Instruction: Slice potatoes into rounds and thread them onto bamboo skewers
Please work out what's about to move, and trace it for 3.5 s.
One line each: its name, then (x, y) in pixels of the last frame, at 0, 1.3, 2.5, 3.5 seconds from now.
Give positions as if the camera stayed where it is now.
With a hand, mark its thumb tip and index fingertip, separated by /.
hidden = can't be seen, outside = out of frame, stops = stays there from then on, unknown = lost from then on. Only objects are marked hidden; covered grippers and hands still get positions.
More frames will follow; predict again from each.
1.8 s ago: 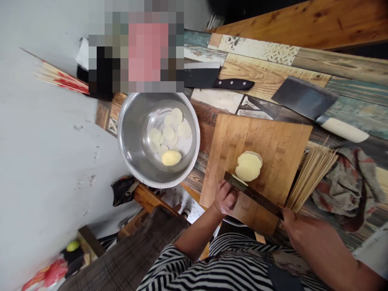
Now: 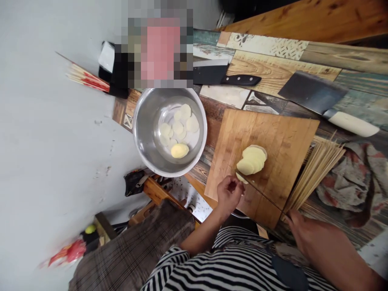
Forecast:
dark cleaver: (262, 194) (262, 208) (262, 205) (261, 205)
right hand: (298, 220)/(291, 224) (309, 247)/(292, 243) (310, 238)/(295, 242) (305, 236)/(291, 235)

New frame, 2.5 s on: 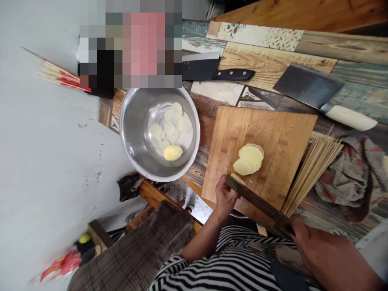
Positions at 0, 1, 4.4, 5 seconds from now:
right hand: (311, 237)/(296, 242) (306, 235)/(292, 236) (301, 236)/(294, 235) (284, 219)/(286, 225)

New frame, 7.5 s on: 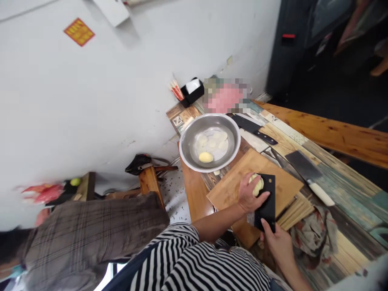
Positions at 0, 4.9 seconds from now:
stack of potato slices: (256, 184) (211, 146)
whole peeled potato: (206, 157) (250, 192)
left hand: (267, 193)/(259, 176) (242, 199)/(251, 194)

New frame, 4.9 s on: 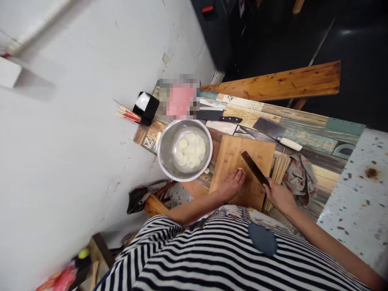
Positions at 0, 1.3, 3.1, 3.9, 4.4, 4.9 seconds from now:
dark cleaver: hidden (249, 176) (267, 181) (248, 180) (248, 178) (251, 180)
left hand: (237, 182)/(243, 174) (237, 182)/(239, 181) unknown

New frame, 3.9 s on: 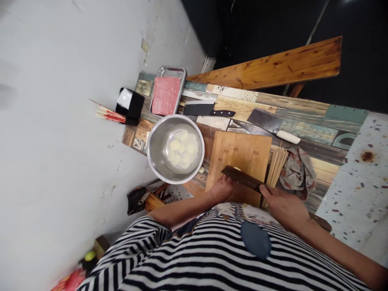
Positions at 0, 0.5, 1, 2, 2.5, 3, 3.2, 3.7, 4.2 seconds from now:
right hand: (274, 198)/(260, 189) (280, 197)/(263, 190) (279, 196)/(266, 193) (272, 196)/(262, 191) (272, 194)/(262, 191) (274, 198)/(265, 195) (273, 198)/(264, 194) (262, 189)/(261, 188) (274, 200)/(266, 197)

